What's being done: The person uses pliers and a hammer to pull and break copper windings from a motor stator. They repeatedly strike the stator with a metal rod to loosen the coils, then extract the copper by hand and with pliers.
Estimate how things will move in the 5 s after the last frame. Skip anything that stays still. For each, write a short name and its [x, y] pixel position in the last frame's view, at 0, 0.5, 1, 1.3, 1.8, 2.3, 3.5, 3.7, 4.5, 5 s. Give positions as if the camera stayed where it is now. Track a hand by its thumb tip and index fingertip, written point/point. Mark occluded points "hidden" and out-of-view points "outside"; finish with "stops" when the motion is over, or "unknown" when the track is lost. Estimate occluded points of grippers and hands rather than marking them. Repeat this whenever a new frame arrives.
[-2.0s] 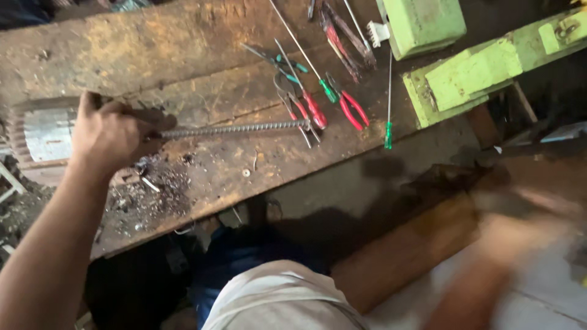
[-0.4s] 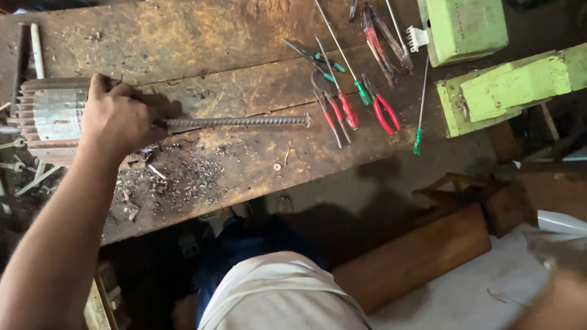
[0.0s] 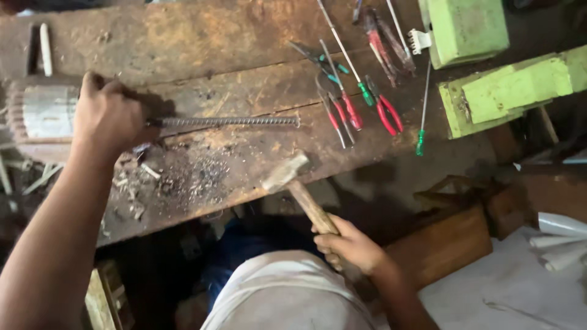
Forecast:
small finned motor stator: [57, 119] [65, 120] [59, 113] [41, 111] [75, 129] [199, 108] [172, 107] [169, 108] [155, 109] [143, 107]
forked ribbed steel rod: [220, 121] [227, 122] [226, 125] [217, 129] [213, 122] [301, 120] [291, 118] [291, 118] [274, 125] [260, 121]
wooden-handled hammer: [307, 204] [541, 231] [330, 172] [331, 159] [332, 167] [331, 160] [579, 304] [561, 208] outside [365, 209]
long blackened copper winding loop: hidden hidden hidden hidden hidden hidden hidden hidden [106, 110] [88, 109]
left hand: [158, 136]/[129, 121] [159, 135]/[136, 121] [136, 115]/[132, 112] [86, 113]/[80, 102] [9, 105]/[14, 107] [198, 95]/[184, 75] [253, 125]/[247, 107] [251, 124]/[244, 110] [238, 130]/[229, 109] [225, 123]/[219, 107]
right hand: [327, 240]/[323, 231] [555, 228]/[545, 217] [326, 187]/[325, 185] [333, 178]/[330, 176] [332, 188]/[328, 182] [332, 182]/[329, 176] outside outside/[573, 210] outside [380, 241]/[374, 236]

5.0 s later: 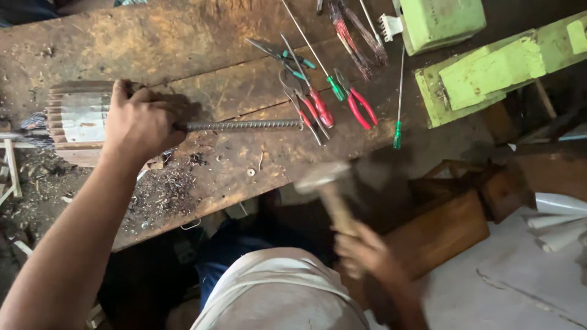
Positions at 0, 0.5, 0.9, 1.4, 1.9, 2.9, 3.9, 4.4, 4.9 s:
small finned motor stator: [94, 123] [97, 123] [82, 121] [96, 125] [93, 114] [49, 119] [70, 119] [96, 120] [120, 121]
forked ribbed steel rod: [225, 126] [220, 128] [201, 123] [199, 128] [189, 124] [144, 133] [162, 125] [289, 128] [297, 80]
wooden-handled hammer: [338, 209] [403, 204] [366, 191] [376, 212] [380, 182] [280, 137] [256, 153] stops
long blackened copper winding loop: [35, 130] [40, 130] [15, 126] [17, 131] [3, 123] outside outside outside outside
left hand: [184, 133]/[176, 116] [185, 133]/[175, 111] [174, 130]/[173, 114] [176, 131]/[165, 125] [163, 119]/[162, 119] [124, 146]/[113, 136] [45, 140]/[14, 142] [31, 85]/[33, 103] [123, 90]/[99, 99]
right hand: [353, 241]/[349, 236] [410, 185]/[407, 188] [369, 221]/[364, 216] [378, 195]/[375, 196] [371, 198]/[372, 196] [283, 151]/[295, 131] [247, 123]/[252, 111] [339, 137]/[348, 131] [345, 125]/[356, 119]

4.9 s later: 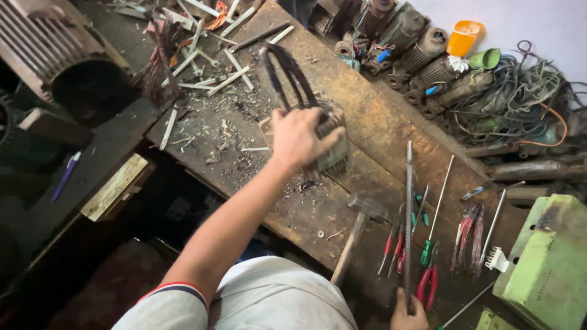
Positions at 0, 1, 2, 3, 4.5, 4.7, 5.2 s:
small finned motor stator: [314, 138] [324, 156] stops
forked ribbed steel rod: [409, 225] [405, 209] [404, 226] stops
small copper winding bundle: hidden hidden [318, 124] [314, 131] [273, 137] [243, 161] [265, 160]
long blackened copper winding loop: [289, 78] [326, 123] stops
left hand: [341, 131]/[321, 118] [288, 115]/[285, 105] [319, 139]/[333, 126] [318, 129]/[324, 130] [257, 158]/[251, 140] [225, 162]/[224, 139] [265, 129]/[248, 151]
right hand: [399, 286]/[410, 291] [393, 277]/[403, 281] [355, 314]/[361, 317] [339, 306]/[345, 308] [264, 156]/[269, 150] [268, 181]/[278, 182] [269, 172]/[286, 144]

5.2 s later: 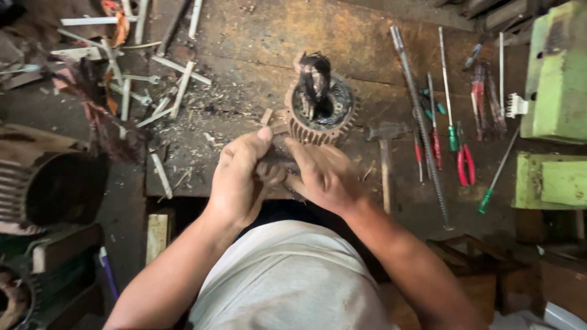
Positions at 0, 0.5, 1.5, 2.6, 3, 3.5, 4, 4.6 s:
small copper winding bundle: [280, 160] [286, 174] [251, 164] [257, 148] [163, 114] [163, 111] stops
left hand: [261, 131]/[258, 162] [246, 136]/[256, 169] [175, 121]/[233, 136] [217, 130]/[242, 134] [182, 123]/[172, 125] [220, 99]/[204, 89] [286, 72]/[297, 103] [301, 80]/[305, 114]
right hand: [287, 166]/[291, 135] [276, 201]/[290, 136] [283, 168]/[284, 187] [275, 162]/[272, 185] [300, 191]/[305, 169] [351, 195]/[356, 183] [342, 99]/[351, 79] [339, 107]/[337, 80]

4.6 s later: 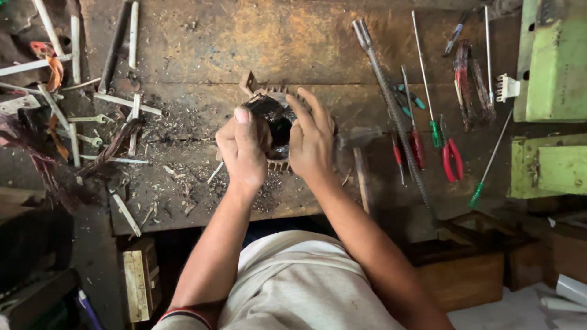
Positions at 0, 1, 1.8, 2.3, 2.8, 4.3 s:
small finned motor stator: [280, 128] [213, 117] [227, 113] [231, 113] [243, 114] [254, 115]
forked ribbed steel rod: [397, 121] [386, 106] [360, 187] [332, 200] [339, 183] [300, 142]
long blackened copper winding loop: [266, 115] [171, 43] [162, 89] [163, 90] [171, 87] [170, 92]
left hand: [237, 111]/[255, 142] outside/[116, 22] [104, 65]/[141, 82] [131, 63]/[147, 72] [136, 67]/[147, 75] [117, 68]/[130, 72]
right hand: [297, 124]/[290, 96] [410, 175]/[427, 171] [412, 262]/[416, 257] [400, 266]/[411, 257] [418, 250]/[431, 242] [324, 156]/[328, 147]

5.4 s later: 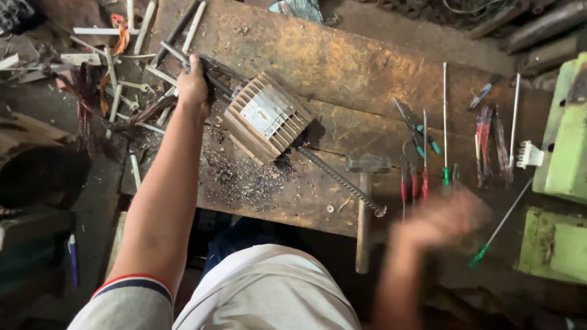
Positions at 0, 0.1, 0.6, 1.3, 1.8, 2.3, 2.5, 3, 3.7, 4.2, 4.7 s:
small finned motor stator: [267, 118] [262, 113] [256, 109] [258, 110] [263, 111] [274, 109] [279, 110] [279, 113] [279, 114] [273, 114] [264, 107]
forked ribbed steel rod: [307, 153] [301, 150] [292, 146] [297, 146] [301, 148] [306, 151] [311, 152] [308, 152] [300, 152] [298, 156] [303, 157]
wooden-handled hammer: [365, 206] [365, 206] [364, 210] [386, 275] [421, 324] [340, 259] [389, 260] [357, 242] [367, 208] stops
long blackened copper winding loop: [216, 79] [213, 77] [211, 72] [213, 73] [209, 69] [211, 57] [214, 58] [211, 54] [210, 52] [202, 45] hidden
left hand: [192, 46]/[202, 55] [191, 42]/[201, 51] [197, 33]/[206, 43] [193, 36]/[202, 42] [193, 28]/[201, 38] [189, 12]/[183, 17] [192, 14]/[185, 18] [188, 6]/[177, 5] [199, 26]/[190, 26] outside/[167, 6] unknown
right hand: [477, 217]/[478, 188] [434, 193]/[430, 169] [349, 229]/[356, 217] [377, 299]/[376, 298] outside [336, 298]/[335, 280] [373, 285]/[372, 274] [349, 271]/[351, 259] [299, 166]/[313, 154] [324, 206]/[334, 207] [357, 222]/[368, 218]

